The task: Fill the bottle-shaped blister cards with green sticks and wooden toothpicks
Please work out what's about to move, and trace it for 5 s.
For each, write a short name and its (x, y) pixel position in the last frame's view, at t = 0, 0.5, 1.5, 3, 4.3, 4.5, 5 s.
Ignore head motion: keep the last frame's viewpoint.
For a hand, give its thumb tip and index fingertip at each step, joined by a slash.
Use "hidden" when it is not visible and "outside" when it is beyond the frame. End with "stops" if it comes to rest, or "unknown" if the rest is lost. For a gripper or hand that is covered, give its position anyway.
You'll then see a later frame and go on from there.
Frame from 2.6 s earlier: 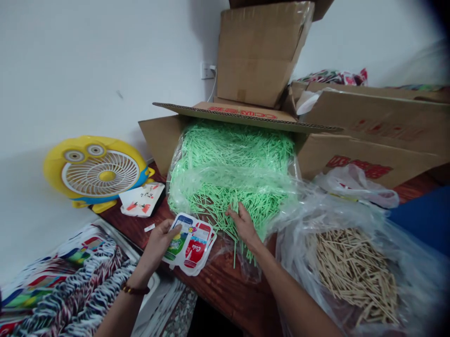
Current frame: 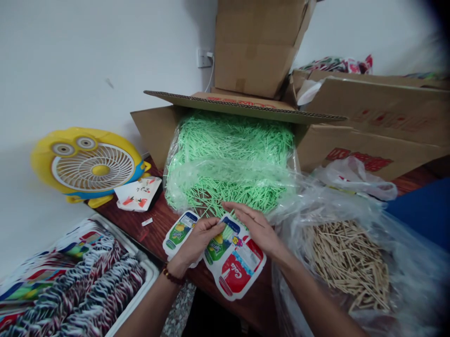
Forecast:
twin bottle-shaped printed pouch: (234, 256) (237, 236) (241, 239) (267, 265) (286, 302) (282, 298) (278, 297)
left hand: (226, 225)/(226, 233) (227, 218)/(230, 221) (237, 233)/(236, 226) (274, 254)/(269, 249) (295, 292)/(288, 292) (291, 288)/(284, 289) (285, 286)/(279, 287)
right hand: (237, 210)/(226, 204) (239, 220)/(233, 208) (243, 222)/(244, 225) (279, 244)/(277, 249) (338, 265)/(341, 260) (346, 263)/(338, 258) (350, 253)/(344, 254)

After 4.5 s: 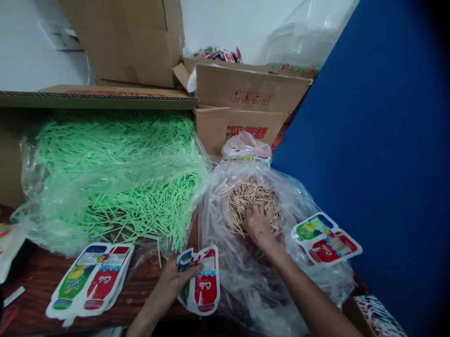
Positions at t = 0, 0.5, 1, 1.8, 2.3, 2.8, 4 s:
small bunch of wooden toothpicks: hidden (251, 206) (252, 207) (250, 214) (248, 217) (249, 212) (251, 202)
right hand: (251, 216)/(247, 215) (250, 208)/(249, 210) (250, 208)/(252, 212) (252, 206)/(250, 202) (244, 215)/(243, 216) (250, 211)/(245, 214) (251, 203)/(248, 203)

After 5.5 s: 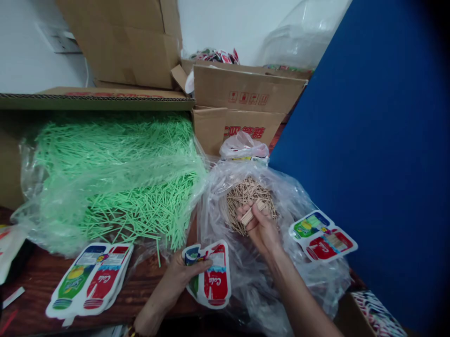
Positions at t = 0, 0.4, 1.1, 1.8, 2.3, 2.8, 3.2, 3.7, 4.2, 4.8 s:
twin bottle-shaped printed pouch: (207, 274) (217, 273) (222, 279) (224, 281) (224, 280) (210, 276) (212, 282) (213, 280) (214, 279) (213, 267)
small bunch of wooden toothpicks: (252, 213) (237, 233) (230, 244) (230, 247) (231, 248) (245, 219) (233, 228) (234, 232) (234, 233) (224, 237)
left hand: (212, 262)/(210, 258) (216, 272)/(225, 271) (218, 281)/(230, 278) (220, 283)/(232, 277) (220, 279)/(233, 275) (216, 264)/(216, 247) (219, 265)/(220, 254) (219, 265)/(220, 254) (221, 264)/(222, 252) (220, 253)/(219, 246)
right hand: (253, 206)/(250, 205) (232, 234)/(224, 237) (224, 246)/(222, 255) (223, 249)/(221, 257) (222, 251)/(219, 260) (249, 210)/(245, 211) (233, 219)/(229, 220) (234, 221)/(231, 223) (234, 224)/(230, 224) (230, 221)/(224, 212)

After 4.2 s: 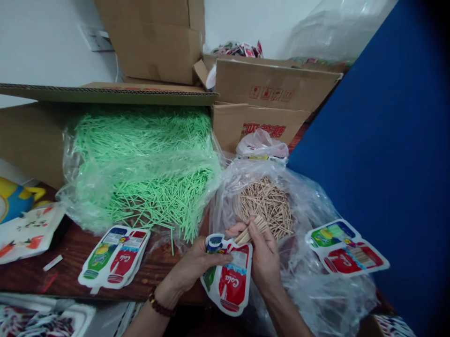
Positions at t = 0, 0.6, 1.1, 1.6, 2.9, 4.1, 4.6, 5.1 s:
twin bottle-shaped printed pouch: (227, 274) (226, 262) (226, 252) (225, 244) (224, 249) (345, 247) (343, 249) (322, 251)
small bunch of wooden toothpicks: (250, 232) (240, 235) (236, 244) (239, 238) (239, 241) hidden hidden hidden
left hand: (235, 261)/(236, 249) (234, 249)/(233, 243) (231, 239)/(227, 238) (228, 235)/(222, 238) (224, 238)/(220, 238) (240, 242)/(242, 237) (222, 247)/(224, 242) (118, 252)/(120, 244)
right hand: (250, 223)/(246, 222) (247, 219)/(240, 210) (247, 236)/(238, 221) (236, 243)/(234, 230) (232, 246)/(228, 239) (388, 245)/(380, 242) (373, 251)/(368, 249) (296, 233)/(293, 224)

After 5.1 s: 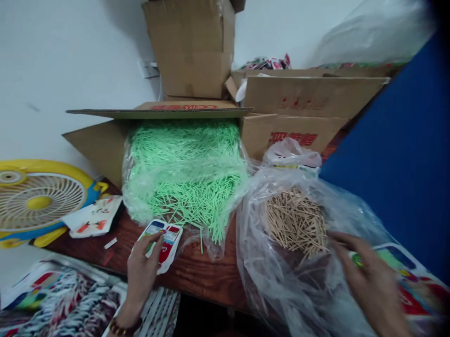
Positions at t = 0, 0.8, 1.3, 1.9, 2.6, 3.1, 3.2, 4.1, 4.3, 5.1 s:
twin bottle-shaped printed pouch: (158, 245) (158, 245) (158, 245) (150, 245) (145, 242) (170, 275) (175, 279) (173, 295) (176, 290) (198, 288)
small bunch of green sticks: hidden hidden hidden (205, 203) (200, 213) (204, 206) (204, 207) (209, 211) (202, 226) (201, 226)
left hand: (163, 240)/(163, 234) (151, 232)/(148, 227) (152, 231)/(147, 227) (145, 228)/(140, 232) (137, 231)/(138, 228) (165, 248)/(166, 250) (169, 252)/(169, 255) (166, 266)/(167, 270) (167, 264)/(170, 265) (188, 253)/(188, 267)
right hand: (335, 246)/(331, 237) (220, 223)/(217, 217) (211, 216)/(210, 219) (203, 203)/(203, 206) (197, 217)/(196, 217) (198, 206)/(198, 208) (199, 208)/(198, 210) (205, 212)/(203, 215) (198, 229)/(199, 231) (201, 220)/(203, 218)

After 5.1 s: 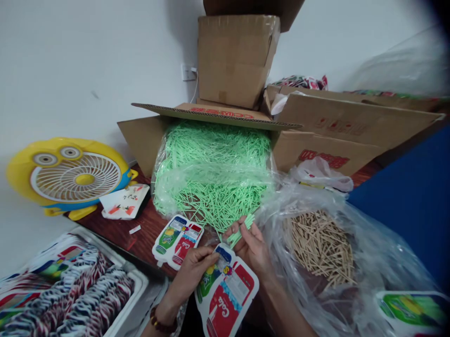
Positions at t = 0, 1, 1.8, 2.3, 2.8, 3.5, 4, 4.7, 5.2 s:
twin bottle-shaped printed pouch: (226, 292) (237, 266) (240, 247) (244, 247) (242, 247) (244, 255) (242, 252) (242, 252) (244, 256)
small bunch of green sticks: (241, 230) (232, 235) (234, 236) (235, 237) (237, 240) (237, 241) stops
left hand: (219, 254)/(217, 268) (228, 236)/(228, 240) (236, 241)/(238, 233) (239, 245)/(240, 240) (242, 247)/(243, 245) (240, 248)/(240, 252) (239, 252)/(239, 244) (240, 257)/(239, 246) (238, 258)/(237, 252)
right hand: (242, 224)/(242, 222) (237, 232)/(227, 216) (246, 230)/(238, 228) (245, 236)/(244, 237) (246, 240)/(249, 243) (245, 236)/(252, 245) (243, 246)/(242, 246) (243, 244)/(244, 244) (247, 229)/(244, 228)

